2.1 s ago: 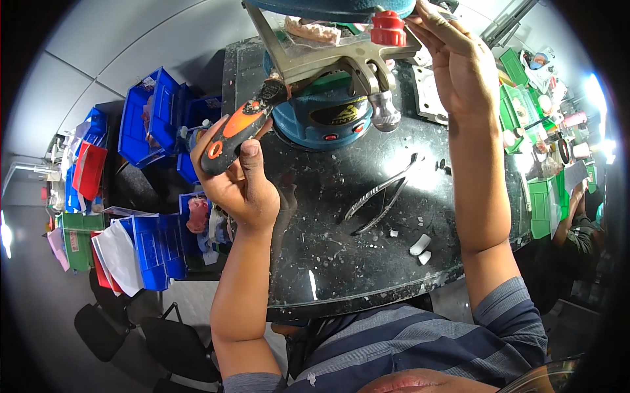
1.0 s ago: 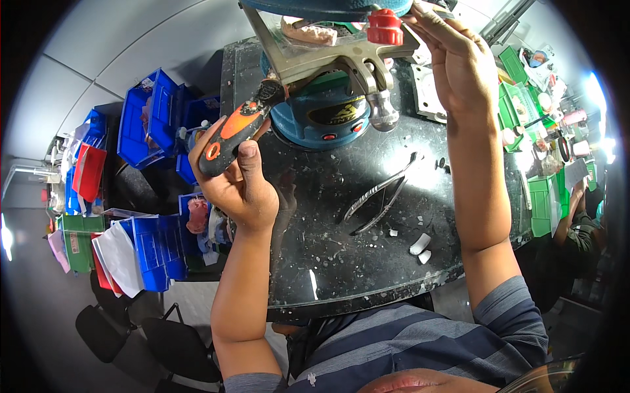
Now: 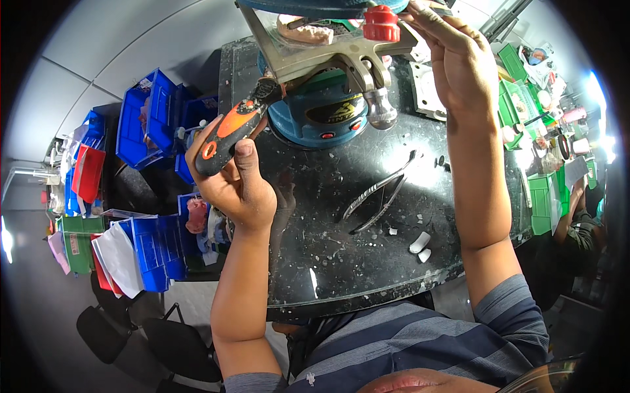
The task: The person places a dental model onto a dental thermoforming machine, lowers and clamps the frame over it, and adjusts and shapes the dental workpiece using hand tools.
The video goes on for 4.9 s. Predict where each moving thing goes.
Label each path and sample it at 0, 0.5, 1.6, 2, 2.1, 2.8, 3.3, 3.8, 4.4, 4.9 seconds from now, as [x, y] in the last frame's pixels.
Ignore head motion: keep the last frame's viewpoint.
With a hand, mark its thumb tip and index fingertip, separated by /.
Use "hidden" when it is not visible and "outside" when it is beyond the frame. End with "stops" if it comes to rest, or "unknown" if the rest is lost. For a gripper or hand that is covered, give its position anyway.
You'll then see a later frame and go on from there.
thin metal wax knife: [407, 13] [406, 13] [408, 14] [406, 15] [404, 15] [406, 15] [429, 7] [410, 14] [406, 16] [405, 16]
right hand: [424, 7]/outside [415, 5]/[410, 3] [425, 10]/[419, 2] [428, 10]/[421, 4] [424, 10]/[418, 4] [422, 10]/[424, 12] [467, 3]/outside [426, 7]/[421, 4] [420, 6]/[418, 4] [419, 6]/[417, 2]

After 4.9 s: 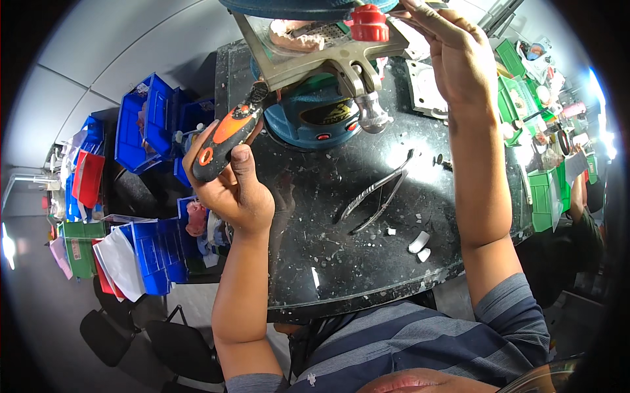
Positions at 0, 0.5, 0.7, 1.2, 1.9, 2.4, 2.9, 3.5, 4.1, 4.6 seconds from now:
thin metal wax knife: [399, 14] [398, 14] [398, 15] [397, 14] [406, 4] [415, 3] [408, 5] [414, 6] [404, 10] [398, 12]
right hand: [413, 3]/outside [411, 4]/[409, 5] [409, 1]/[411, 6] [407, 2]/[412, 9] outside outside outside [398, 3]/[385, 1] outside outside/[404, 0]

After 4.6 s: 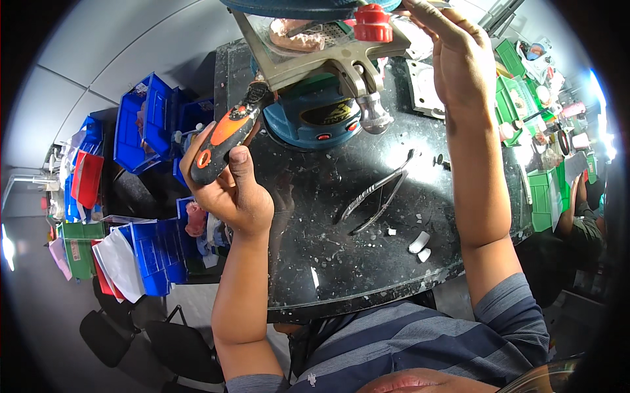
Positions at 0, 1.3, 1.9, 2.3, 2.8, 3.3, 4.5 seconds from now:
thin metal wax knife: [399, 12] [398, 31] [424, 57] [442, 80] [543, 67] [435, 52] [402, 55]
left hand: [239, 145]/[209, 126] [232, 150]/[208, 127] stops
right hand: outside [401, 35]/[403, 34] [379, 58]/[382, 53] [425, 42]/[422, 52] [514, 40]/[499, 30] [474, 62]/[459, 56] [418, 54]/[401, 46]

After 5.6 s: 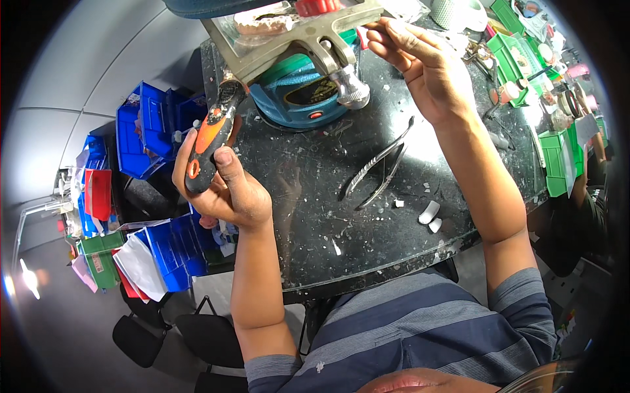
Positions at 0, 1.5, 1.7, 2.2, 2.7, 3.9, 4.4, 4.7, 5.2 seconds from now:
right hand: [399, 24]/[379, 20] [394, 23]/[374, 20] [392, 25]/[372, 21] [389, 27]/[371, 21] [390, 23]/[374, 18] [383, 22]/[372, 21] [386, 17]/[374, 19] [382, 17]/[372, 15] [378, 17]/[370, 19]

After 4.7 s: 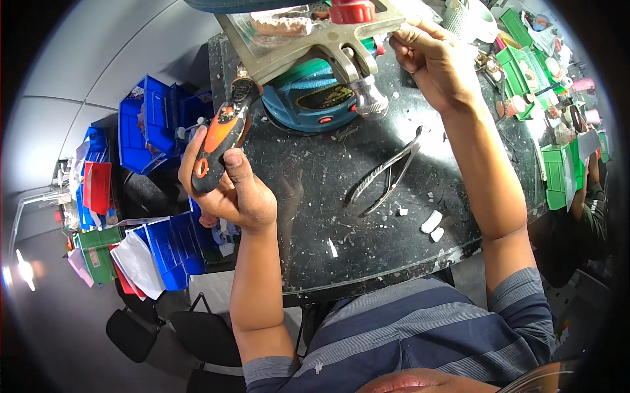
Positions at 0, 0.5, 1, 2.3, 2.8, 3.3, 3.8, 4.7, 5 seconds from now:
thin metal wax knife: [396, 31] [391, 38] [393, 38] [403, 33] [403, 29] [403, 18] [401, 25] [400, 36] [400, 36]
right hand: [399, 24]/[389, 22] [394, 23]/[386, 25] [399, 22]/[397, 25] [395, 16]/[394, 17] [395, 8]/[391, 16] [393, 6]/[388, 8] [393, 10]/[385, 11] [395, 20]/[390, 20] [396, 20]/[390, 20]

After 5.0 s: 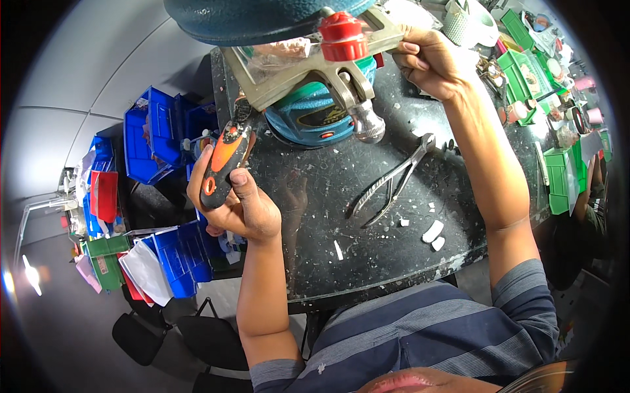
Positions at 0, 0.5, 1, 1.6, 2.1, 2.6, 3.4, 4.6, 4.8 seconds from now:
right hand: [395, 29]/[389, 29] [391, 18]/[386, 23] [398, 23]/[396, 28] [399, 31]/[396, 36] [401, 37]/[393, 35] [402, 33]/[395, 32] [405, 31]/[402, 35] [401, 26]/[399, 29] [397, 25]/[397, 27]

